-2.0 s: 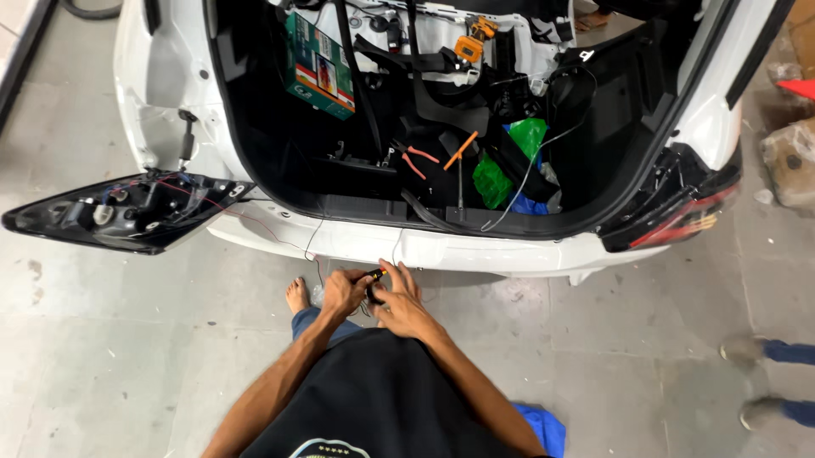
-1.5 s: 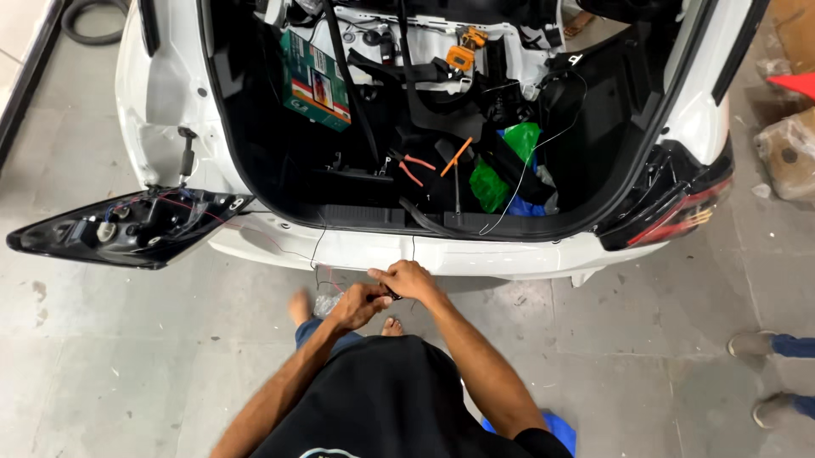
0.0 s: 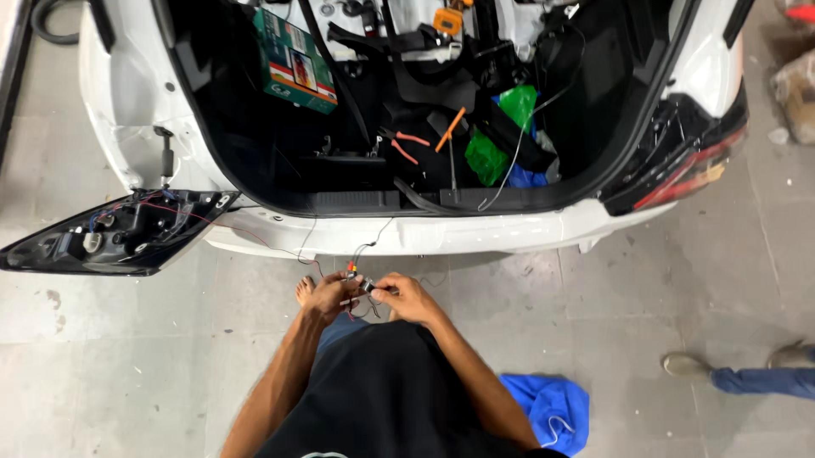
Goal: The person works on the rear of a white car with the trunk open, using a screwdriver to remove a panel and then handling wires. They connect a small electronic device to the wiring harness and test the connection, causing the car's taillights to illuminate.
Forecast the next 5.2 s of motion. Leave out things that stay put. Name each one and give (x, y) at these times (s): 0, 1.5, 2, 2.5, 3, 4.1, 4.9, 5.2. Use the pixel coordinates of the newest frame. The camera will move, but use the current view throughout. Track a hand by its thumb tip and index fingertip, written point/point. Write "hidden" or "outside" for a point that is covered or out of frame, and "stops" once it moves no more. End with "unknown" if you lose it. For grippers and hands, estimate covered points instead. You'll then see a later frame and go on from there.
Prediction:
roll of black electrical tape: (368, 288) (365, 300) (374, 291) (375, 291) (378, 286) (366, 280) (357, 297) (360, 303)
black camera cable with red and yellow sockets: (354, 262) (357, 283) (363, 277) (361, 280) (369, 272) (383, 287) stops
cable with yellow and black plugs and red lead: (350, 281) (348, 299) (359, 296) (361, 304) (362, 305) (367, 302) stops
left hand: (361, 277)/(359, 278) (357, 294)/(354, 299) (355, 289)/(366, 297) (365, 289)/(368, 300) (364, 298)/(359, 300) (365, 293)/(371, 303) (371, 295)/(367, 299) (378, 309)/(367, 304)

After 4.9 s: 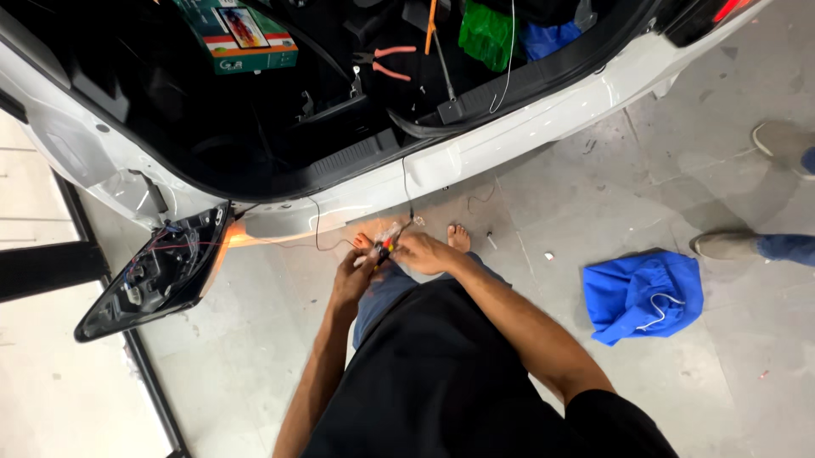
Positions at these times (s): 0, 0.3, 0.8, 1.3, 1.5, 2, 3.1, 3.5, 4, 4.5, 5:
roll of black electrical tape: (362, 260) (368, 261) (382, 257) (401, 267) (406, 259) (399, 261) (403, 247) (386, 258) (395, 261) (378, 257) (376, 246)
black camera cable with red and yellow sockets: (392, 239) (387, 241) (369, 239) (388, 244) (395, 242) (399, 237) (396, 230) (383, 231) (384, 232) (377, 229) (378, 228)
cable with yellow and black plugs and red lead: (381, 256) (378, 256) (363, 256) (380, 260) (388, 259) (389, 264) (385, 249) (374, 249) stops
left hand: (373, 253)/(374, 254) (388, 260)/(377, 257) (372, 256)/(372, 256) (390, 262)/(389, 273) (398, 263)/(397, 268) (397, 267)/(397, 271) (379, 253)/(388, 259) (372, 248)/(377, 261) (381, 255)/(379, 260) (359, 243)/(370, 259) (365, 244)/(374, 256)
right hand: (393, 255)/(391, 249) (393, 254)/(395, 250) (391, 258)/(394, 254) (394, 252)/(394, 250) (396, 246)/(397, 249) (392, 251)/(394, 253) (395, 261)/(388, 248) (397, 270)/(383, 247) (389, 253)/(384, 241) (386, 260)/(377, 238) (385, 255)/(379, 229)

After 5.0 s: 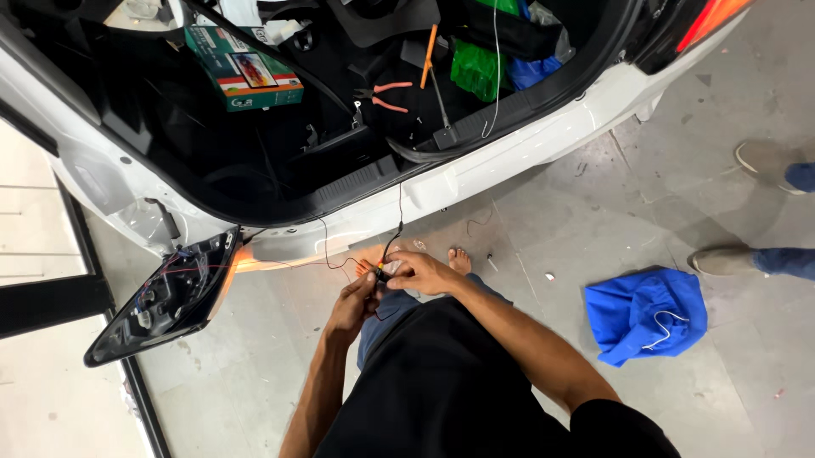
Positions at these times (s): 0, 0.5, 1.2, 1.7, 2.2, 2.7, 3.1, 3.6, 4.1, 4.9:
roll of black electrical tape: (383, 276) (379, 268) (395, 264) (387, 271) (391, 277) (388, 275) (397, 273) (365, 243) (381, 243) (382, 254)
black camera cable with red and yellow sockets: (385, 258) (394, 255) (417, 237) (389, 248) (392, 254) (382, 250) (390, 253) (384, 209) (407, 210) (372, 238)
cable with yellow and black plugs and red lead: (377, 277) (390, 282) (384, 279) (382, 271) (381, 277) (375, 274) (385, 282) (363, 254) (379, 258) (367, 259)
left hand: (372, 274)/(382, 286) (380, 275)/(389, 279) (401, 287)/(398, 286) (377, 266)/(386, 271) (375, 269)/(380, 282) (368, 264)/(375, 272) (374, 275)/(387, 274) (385, 254)/(360, 229) (386, 260)/(390, 263) (357, 258)/(368, 257)
right hand: (392, 284)/(386, 260) (397, 278)/(387, 268) (389, 276)/(397, 262) (393, 278)/(394, 265) (392, 285)/(392, 271) (400, 278)/(393, 270) (401, 274)/(394, 264) (378, 240)/(386, 221) (380, 246)/(380, 237) (380, 263)/(387, 262)

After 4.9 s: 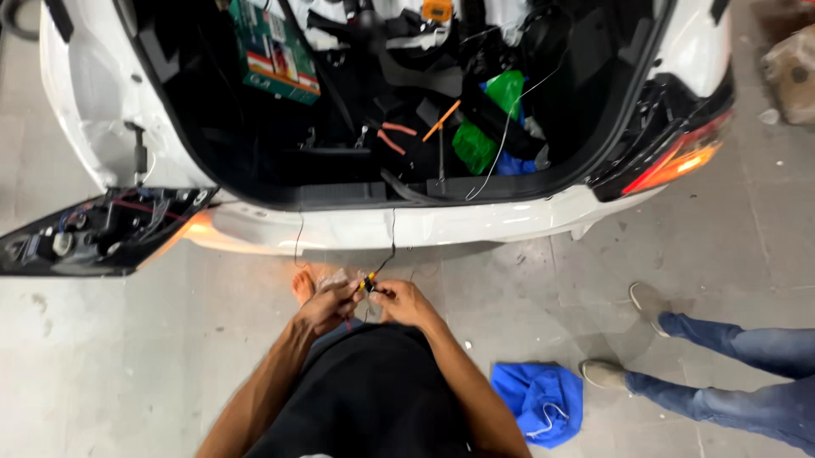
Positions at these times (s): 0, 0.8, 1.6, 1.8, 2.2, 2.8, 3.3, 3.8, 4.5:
roll of black electrical tape: (377, 290) (370, 280) (375, 278) (374, 280) (407, 263) (485, 217) (517, 189) (515, 189) (497, 183)
cable with yellow and black plugs and red lead: (362, 288) (376, 297) (362, 276) (362, 274) (369, 284) (356, 279) (351, 287) (352, 284) (356, 283)
left hand: (355, 282)/(363, 287) (375, 300)/(368, 277) (355, 272)/(359, 286) (353, 271)/(363, 272) (362, 279)/(370, 285) (354, 279)/(358, 278) (350, 285)/(356, 283) (352, 284)/(357, 281) (358, 283)/(363, 295)
right hand: (373, 296)/(376, 300) (394, 285)/(398, 270) (384, 287)/(387, 277) (385, 290)/(390, 279) (411, 272)/(418, 268) (483, 221)/(485, 218) (517, 194)/(515, 187) (518, 195)/(518, 194) (367, 270)/(360, 278)

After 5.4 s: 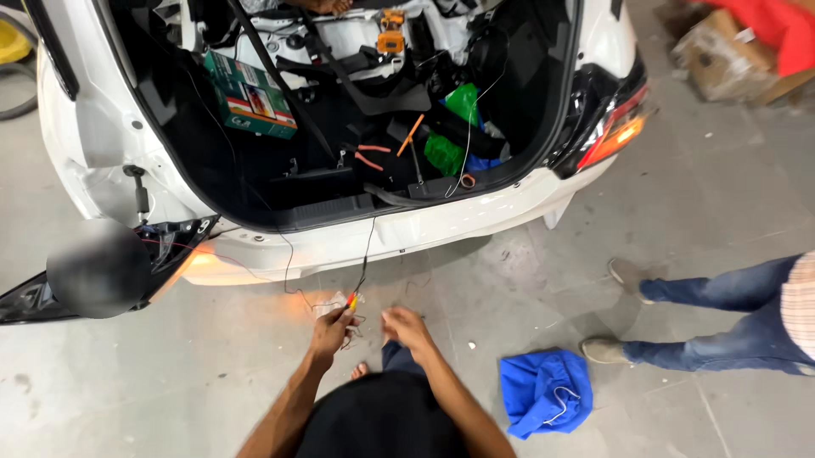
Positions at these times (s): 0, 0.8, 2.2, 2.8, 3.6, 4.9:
black camera cable with red and yellow sockets: (354, 296) (362, 293) (365, 267) (365, 271) (372, 268) (381, 273)
cable with yellow and black plugs and red lead: (346, 312) (353, 306) (358, 279) (358, 283) (361, 278) (364, 287)
left hand: (348, 309)/(355, 311) (356, 305)/(356, 307) (360, 281)/(361, 280) (360, 284)/(360, 285) (369, 279)/(366, 277) (369, 289)/(355, 280)
right hand: (385, 313)/(382, 314) (431, 343)/(434, 355) (401, 257)/(416, 264) (391, 264)/(409, 272) (391, 268)/(407, 268) (396, 258)/(404, 256)

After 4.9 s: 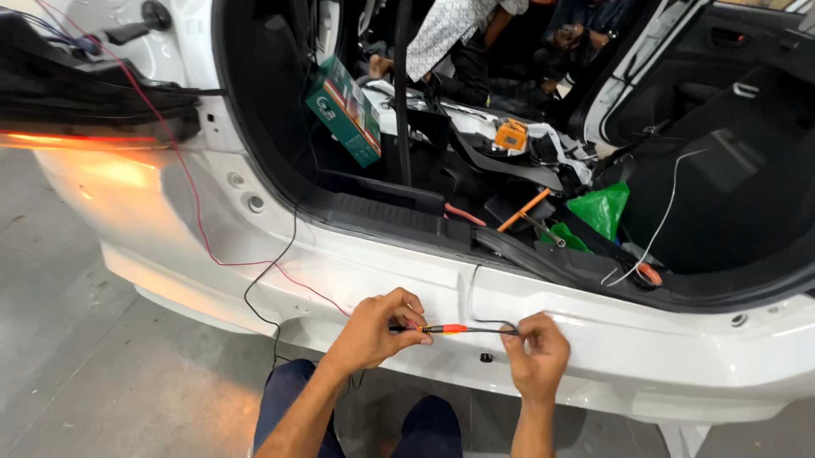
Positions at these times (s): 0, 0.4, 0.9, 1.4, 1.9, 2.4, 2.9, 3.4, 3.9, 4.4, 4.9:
black camera cable with red and yellow sockets: (461, 328) (460, 333) (458, 307) (460, 309) (472, 316) (457, 327) (487, 307) (486, 305) (595, 312) (558, 307) (532, 305)
cable with yellow and black plugs and red lead: (422, 329) (427, 325) (436, 313) (436, 317) (435, 319) (441, 320) (433, 302) (435, 303) (440, 301) stops
left hand: (427, 338)/(416, 309) (433, 331)/(429, 313) (442, 306)/(444, 297) (442, 308)/(437, 306) (438, 306)/(436, 302) (445, 314)/(438, 314) (434, 295)/(430, 297) (438, 298)/(433, 298) (434, 301)/(436, 299) (436, 293)/(437, 291) (439, 290)/(439, 287)
right hand: (497, 322)/(512, 327) (460, 354)/(470, 323) (457, 312)/(453, 296) (457, 316)/(456, 298) (473, 317)/(468, 311) (457, 333)/(459, 318) (490, 308)/(487, 301) (492, 307)/(487, 298) (598, 317)/(587, 305) (568, 315)/(561, 301) (544, 313)/(541, 302)

